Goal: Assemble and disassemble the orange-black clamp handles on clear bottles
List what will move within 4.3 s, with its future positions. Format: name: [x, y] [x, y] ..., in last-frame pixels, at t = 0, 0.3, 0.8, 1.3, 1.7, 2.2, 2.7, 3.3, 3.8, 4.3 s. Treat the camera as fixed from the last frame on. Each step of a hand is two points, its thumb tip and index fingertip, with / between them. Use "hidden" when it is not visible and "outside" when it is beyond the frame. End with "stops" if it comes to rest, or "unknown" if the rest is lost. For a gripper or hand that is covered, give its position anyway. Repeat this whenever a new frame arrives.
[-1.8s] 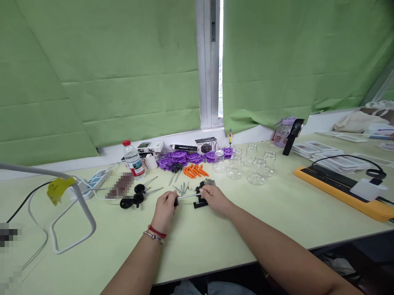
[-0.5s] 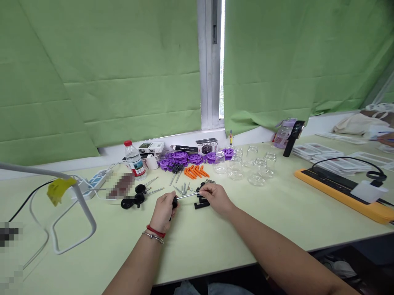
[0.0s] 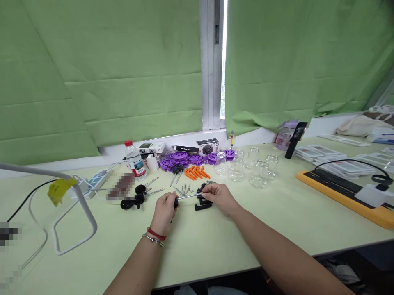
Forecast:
right hand: [201, 195]/[203, 193] [201, 195]/[202, 195] [202, 194]/[202, 194] [202, 195]/[204, 198] [202, 192]/[206, 201] [202, 191]/[205, 199] [202, 190]/[207, 201] [203, 194]/[204, 197] stops

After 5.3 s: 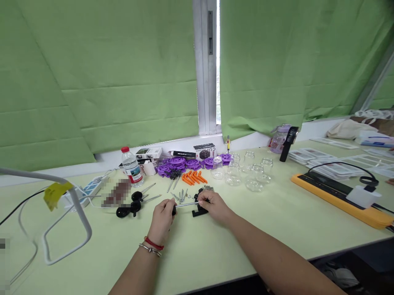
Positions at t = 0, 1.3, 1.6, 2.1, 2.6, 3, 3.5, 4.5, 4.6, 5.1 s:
metal rod with black clamp head: [182, 206] [143, 209] [141, 209] [140, 210] stops
metal rod with black clamp head: [172, 179] [172, 179] [172, 179] [173, 178] [169, 179] [181, 192] [167, 191] [163, 192] [163, 192] [166, 195]
left hand: [175, 198]/[177, 207] [146, 204]/[137, 204] [161, 193]/[158, 193] [172, 186]/[169, 182] [180, 185]/[180, 187] [186, 195]/[183, 208] [165, 188]/[164, 195] [163, 188]/[161, 194] [163, 189]/[161, 194] [168, 191]/[165, 198]
right hand: [200, 201]/[201, 206] [208, 190]/[207, 191] [209, 188]/[208, 191] [209, 189]/[208, 191] [201, 195]/[197, 193] [198, 198]/[199, 209] [193, 187]/[191, 195] [187, 196]/[188, 197] [187, 196]/[188, 197] [194, 193]/[195, 191]

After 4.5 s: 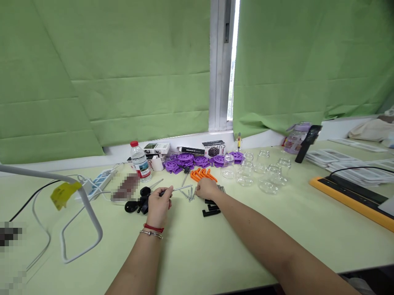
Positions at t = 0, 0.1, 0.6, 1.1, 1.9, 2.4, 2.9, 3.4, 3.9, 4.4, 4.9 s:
metal rod with black clamp head: [175, 190] [175, 190] [178, 193] [192, 198] stops
left hand: [173, 186]/[171, 191] [174, 186]/[171, 191] [179, 189]/[175, 196] [187, 192]/[184, 201] stops
right hand: [196, 194]/[198, 195] [197, 194]/[198, 195] [206, 192]/[207, 190] [210, 196]/[211, 196] [210, 196]/[210, 199] [210, 195]/[212, 201] [209, 192]/[212, 203] [209, 197]/[209, 198] [210, 193]/[209, 195] [210, 195]/[212, 201] [211, 197]/[209, 196]

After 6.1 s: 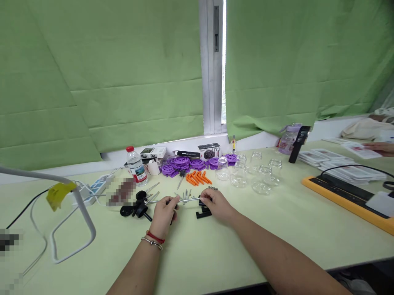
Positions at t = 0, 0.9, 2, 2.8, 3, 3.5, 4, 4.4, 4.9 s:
metal rod with black clamp head: [184, 201] [184, 201] [185, 202] [184, 200] [184, 199] [156, 185] [155, 189] [154, 190] [153, 192]
left hand: [179, 195]/[177, 204] [179, 196]/[178, 204] [180, 196]/[178, 205] [186, 203]/[179, 197] [186, 203]/[182, 202] [159, 184]/[153, 186] [156, 190]/[150, 189] [168, 188]/[164, 186] [182, 196]/[183, 197]
right hand: [202, 198]/[202, 202] [202, 199]/[202, 202] [202, 199]/[203, 205] [206, 195]/[205, 199] [207, 192]/[206, 197] [212, 186]/[210, 189] [220, 180]/[219, 182] [220, 182]/[218, 184] [217, 187]/[215, 188]

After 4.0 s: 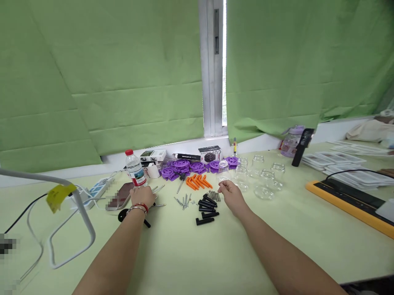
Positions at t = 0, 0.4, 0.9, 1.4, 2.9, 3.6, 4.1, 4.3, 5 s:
metal rod with black clamp head: [181, 183] [181, 183] [181, 183] [184, 176] [169, 193] [172, 195] [182, 205] [182, 208] [183, 208]
left hand: [155, 194]/[150, 194] [167, 193]/[164, 190] [182, 201]/[182, 202] [180, 178]/[183, 172] [168, 188]/[160, 191] [175, 193]/[170, 196] [182, 201]/[179, 207] [181, 204]/[178, 210] [181, 205]/[178, 210]
right hand: [221, 184]/[219, 186] [221, 187]/[219, 189] [217, 191]/[215, 193] [209, 197]/[206, 201] [191, 199]/[191, 201] [199, 194]/[199, 193] [203, 200]/[205, 200] [201, 204]/[204, 204] [202, 204]/[204, 204]

